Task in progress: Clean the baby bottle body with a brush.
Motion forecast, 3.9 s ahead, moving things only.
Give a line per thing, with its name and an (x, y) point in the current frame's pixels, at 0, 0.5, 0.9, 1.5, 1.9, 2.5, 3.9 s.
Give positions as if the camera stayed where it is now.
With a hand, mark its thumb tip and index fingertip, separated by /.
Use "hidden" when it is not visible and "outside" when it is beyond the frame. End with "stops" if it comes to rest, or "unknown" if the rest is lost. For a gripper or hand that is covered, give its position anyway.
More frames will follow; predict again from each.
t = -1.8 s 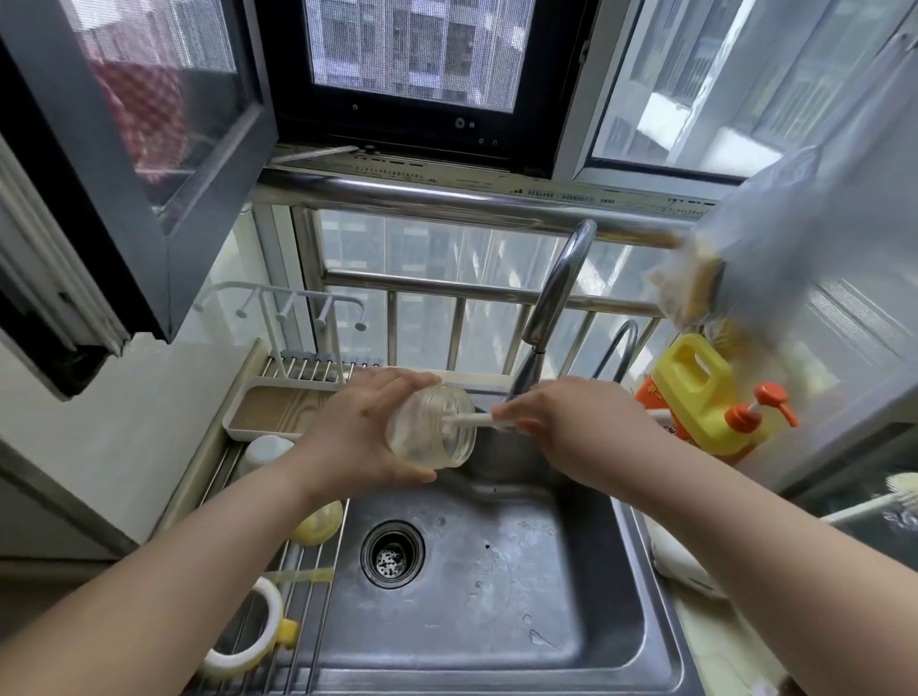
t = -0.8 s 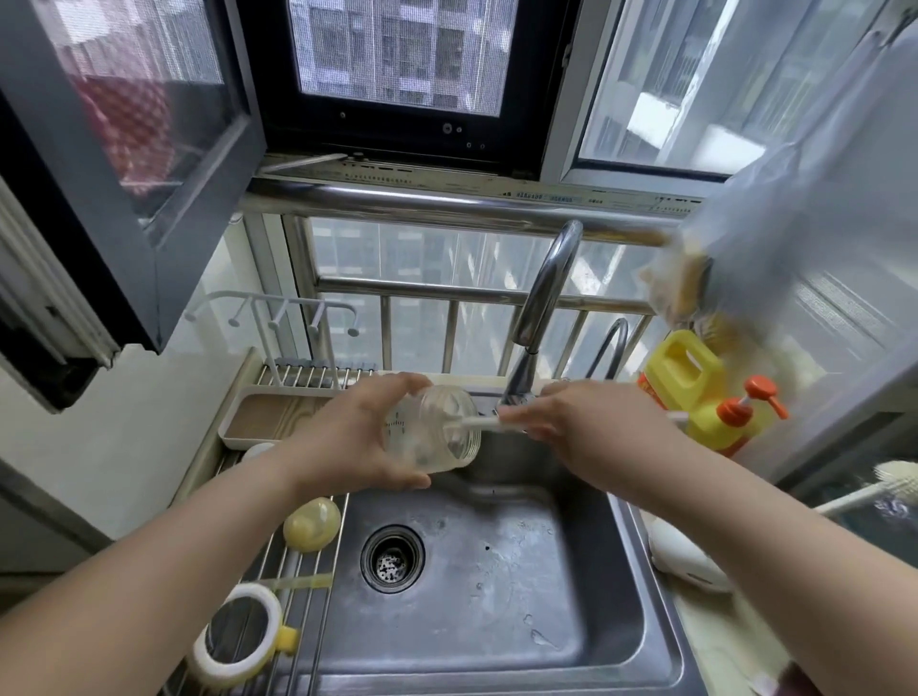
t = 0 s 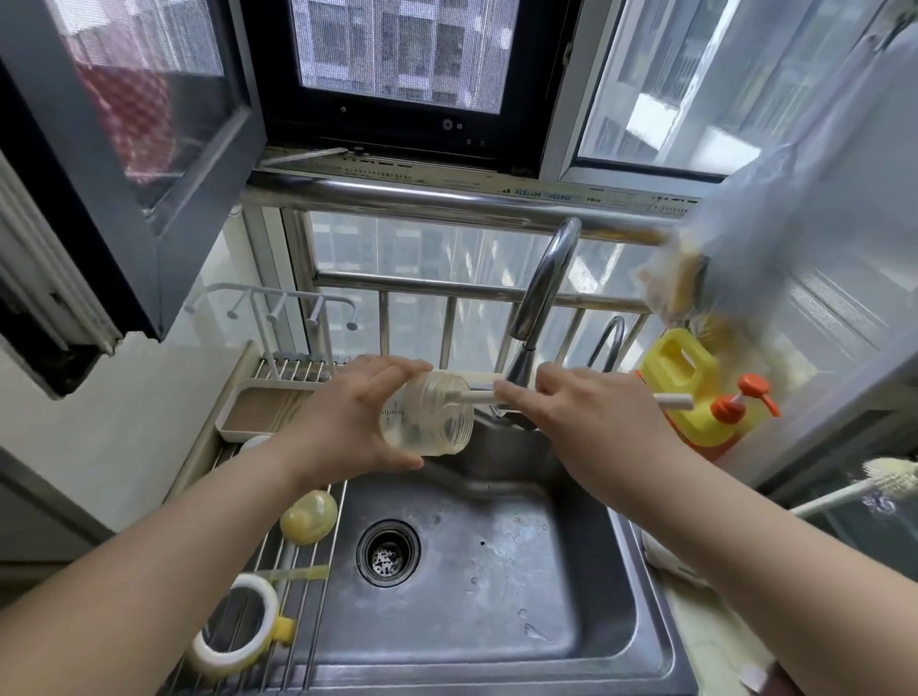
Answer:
clear baby bottle body: (420, 415) (416, 425) (411, 426) (425, 419) (433, 422) (424, 426) (408, 401)
white long-handled bottle brush: (509, 396) (511, 431) (504, 463) (493, 461) (504, 399) (492, 445) (502, 383)
left hand: (421, 465)/(431, 364) (419, 471)/(426, 372) (407, 475)/(422, 376) (430, 466)/(432, 349) (436, 472)/(448, 372) (426, 472)/(428, 375) (407, 446)/(403, 350)
right hand: (560, 423)/(506, 392) (548, 434)/(502, 426) (522, 460)/(495, 461) (503, 457)/(470, 464) (547, 429)/(510, 413) (519, 448)/(500, 453) (553, 394)/(514, 383)

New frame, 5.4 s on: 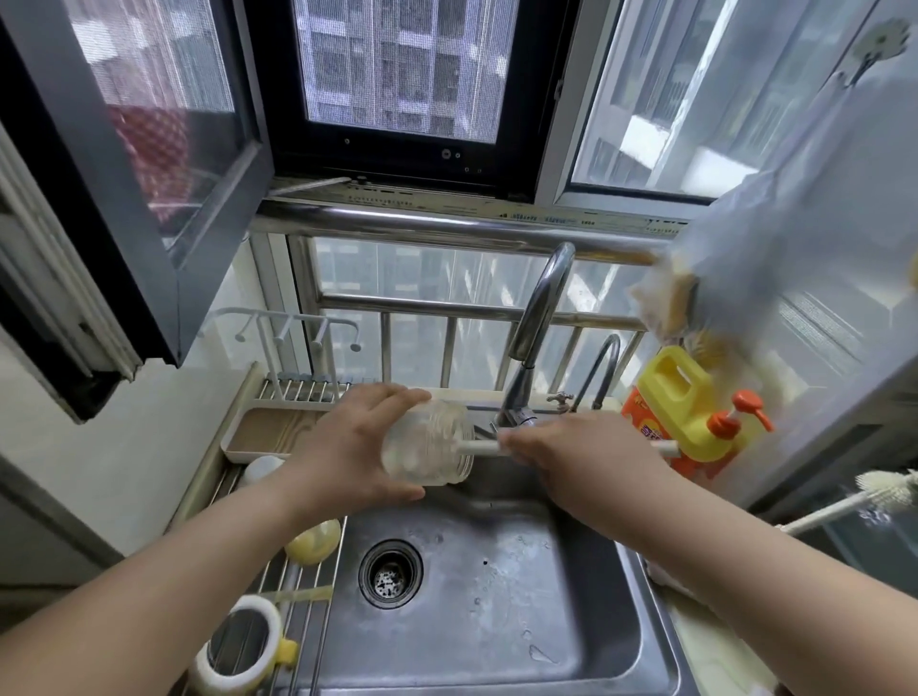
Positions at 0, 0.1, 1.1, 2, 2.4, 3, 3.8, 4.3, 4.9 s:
clear baby bottle body: (423, 443) (422, 443) (417, 429) (420, 431) (414, 424) (413, 433) (446, 453) (435, 443) (433, 438)
white long-handled bottle brush: (502, 448) (492, 474) (515, 405) (513, 445) (510, 425) (489, 464) (511, 428) (506, 484) (507, 487)
left hand: (426, 493)/(430, 392) (425, 496)/(430, 396) (420, 477)/(425, 375) (415, 482)/(432, 381) (410, 475)/(420, 373) (418, 484)/(413, 385) (446, 502)/(463, 391) (434, 493)/(447, 388) (434, 478)/(445, 384)
right hand: (527, 448)/(507, 448) (506, 467)/(494, 476) (555, 412)/(526, 406) (542, 446)/(525, 457) (530, 427)/(517, 429) (494, 459)/(475, 486) (570, 470)/(514, 437) (513, 477)/(483, 473) (504, 477)/(508, 520)

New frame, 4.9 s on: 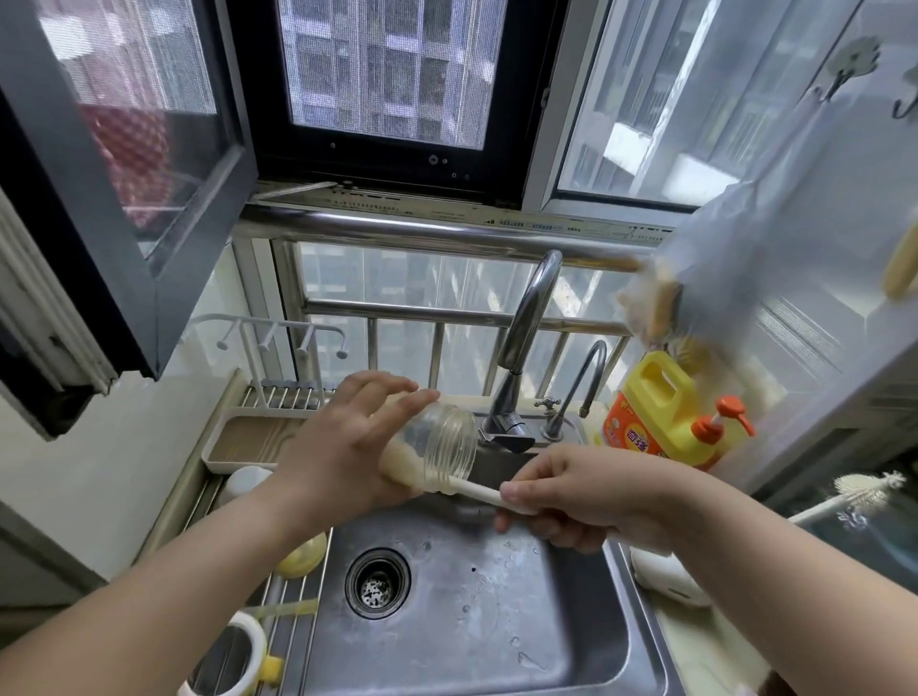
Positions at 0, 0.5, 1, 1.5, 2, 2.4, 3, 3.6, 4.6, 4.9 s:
clear baby bottle body: (422, 448) (423, 448) (418, 449) (413, 452) (412, 458) (423, 444) (433, 468) (427, 463) (416, 458) (411, 447)
white long-handled bottle brush: (496, 497) (505, 464) (521, 450) (505, 507) (508, 489) (503, 486) (506, 442) (514, 458) (514, 506) (526, 468)
left hand: (423, 488)/(433, 393) (430, 482)/(433, 393) (419, 495)/(427, 395) (415, 494)/(413, 401) (417, 508)/(422, 408) (427, 458)/(431, 392) (432, 517)/(455, 410) (424, 514)/(440, 405) (404, 516)/(429, 408) (408, 501)/(420, 394)
right hand: (494, 487)/(498, 531) (509, 460)/(510, 481) (527, 440)/(536, 461) (504, 491)/(511, 544) (514, 481)/(536, 508) (499, 471)/(504, 517) (556, 482)/(549, 470) (514, 444)/(526, 462) (516, 494)/(532, 536) (531, 461)/(539, 487)

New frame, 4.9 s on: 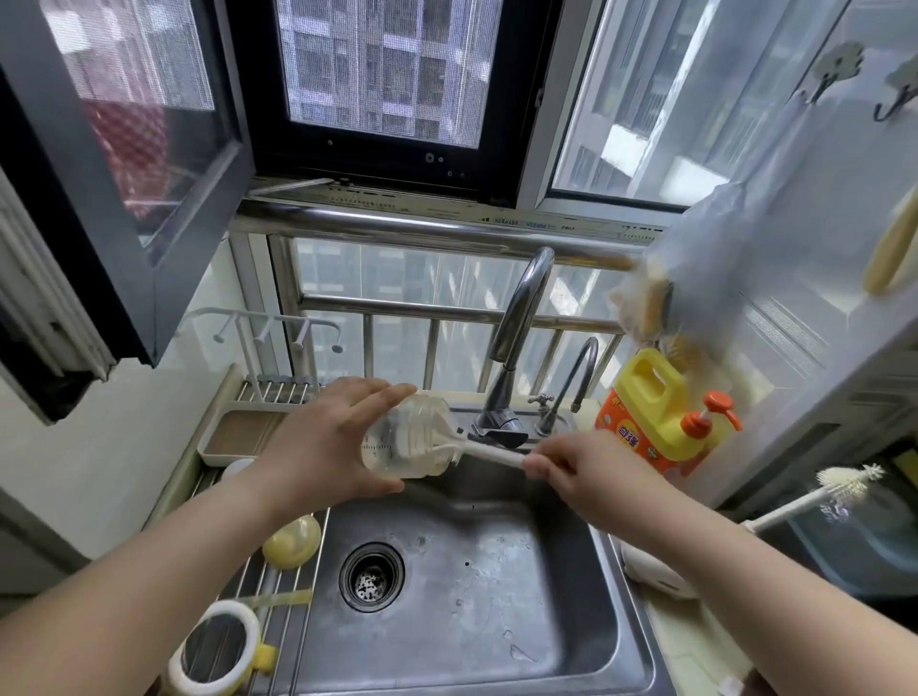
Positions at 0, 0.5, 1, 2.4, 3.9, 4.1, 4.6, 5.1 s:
clear baby bottle body: (404, 438) (400, 450) (419, 451) (417, 451) (420, 441) (419, 446) (437, 453) (429, 443)
white long-handled bottle brush: (516, 459) (495, 495) (490, 498) (489, 504) (490, 479) (494, 481) (511, 429) (508, 449)
left hand: (401, 491)/(414, 386) (399, 503)/(409, 398) (414, 502)/(431, 395) (409, 505)/(424, 406) (434, 487)/(421, 395) (426, 480)/(430, 383) (435, 506)/(452, 399) (423, 497)/(432, 396)
right hand: (521, 452)/(529, 477) (496, 480)/(505, 529) (492, 487)/(506, 539) (489, 485)/(499, 538) (488, 469)/(493, 518) (492, 472)/(503, 522) (547, 464)/(554, 458) (501, 442)/(521, 463)

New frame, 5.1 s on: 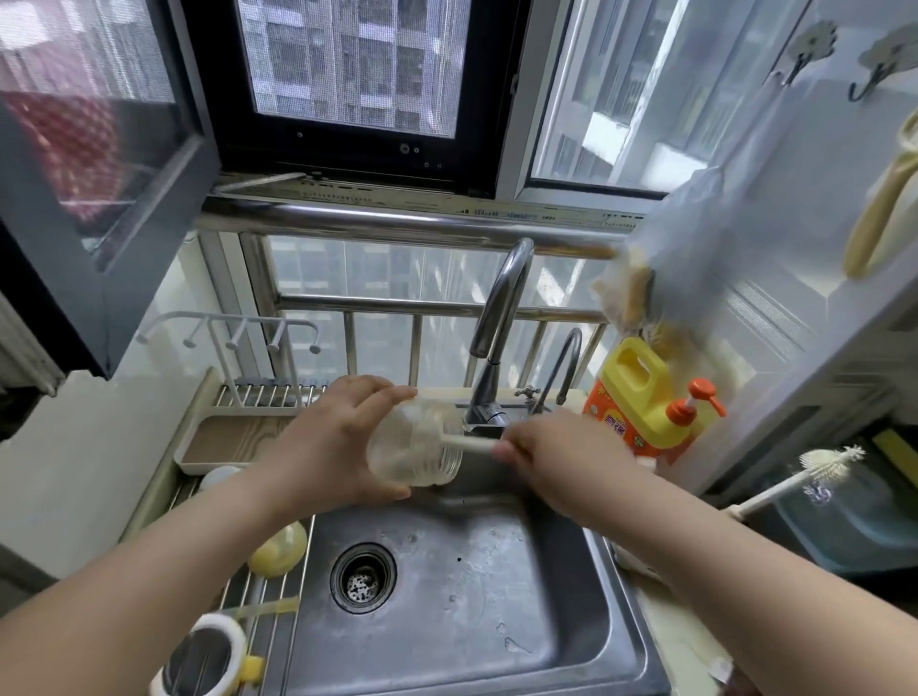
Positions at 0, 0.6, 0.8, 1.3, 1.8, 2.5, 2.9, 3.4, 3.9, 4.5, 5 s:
clear baby bottle body: (412, 443) (398, 447) (395, 444) (385, 445) (392, 467) (397, 460) (403, 451) (401, 437) (424, 448) (427, 440) (420, 421)
white long-handled bottle brush: (492, 446) (496, 480) (505, 419) (494, 481) (483, 506) (475, 500) (490, 457) (472, 458) (484, 473) (487, 453) (483, 447)
left hand: (407, 500)/(413, 395) (387, 500)/(396, 397) (397, 496)/(401, 389) (384, 499)/(384, 399) (381, 532)/(398, 422) (397, 513)/(410, 401) (406, 508)/(413, 400) (415, 492)/(410, 386) (427, 503)/(446, 391) (428, 492)/(439, 389) (428, 475)/(428, 370)
right hand: (485, 439)/(505, 461) (498, 465)/(519, 503) (529, 429)/(545, 439) (494, 471)/(515, 510) (482, 492)/(505, 538) (481, 496)/(479, 539) (514, 460)/(502, 466) (490, 465)/(484, 468) (504, 461)/(502, 475) (511, 443)/(501, 454) (497, 451)/(502, 468)

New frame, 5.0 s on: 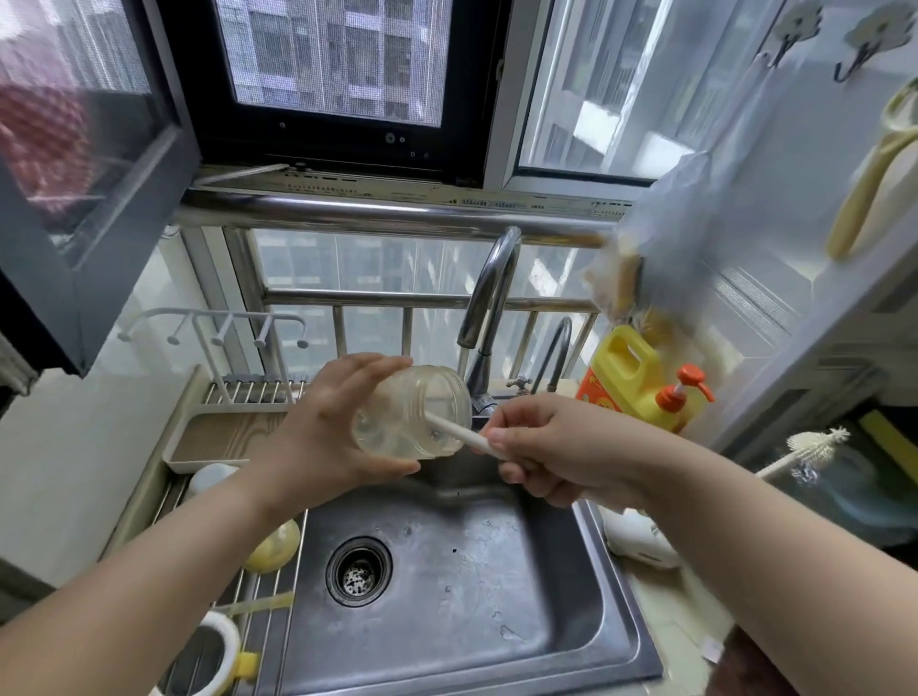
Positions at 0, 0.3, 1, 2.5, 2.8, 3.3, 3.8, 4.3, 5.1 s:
clear baby bottle body: (407, 413) (411, 444) (395, 430) (358, 464) (356, 448) (370, 453) (379, 451) (386, 450) (389, 425)
white long-handled bottle brush: (470, 438) (472, 470) (478, 470) (481, 448) (498, 440) (469, 427) (480, 436) (489, 418) (477, 393)
left hand: (416, 467)/(415, 362) (418, 495)/(428, 389) (407, 473)/(402, 378) (382, 472)/(360, 443) (376, 453)/(366, 430) (388, 454)/(382, 428) (395, 453)/(398, 435) (396, 453)/(407, 428) (404, 429)/(411, 403)
right hand: (485, 441)/(490, 458) (483, 461)/(489, 474) (507, 463)/(510, 486) (516, 473)/(492, 467) (531, 456)/(510, 441) (488, 423)/(492, 450) (493, 441)/(482, 451) (487, 412)/(501, 440) (480, 385)/(494, 427)

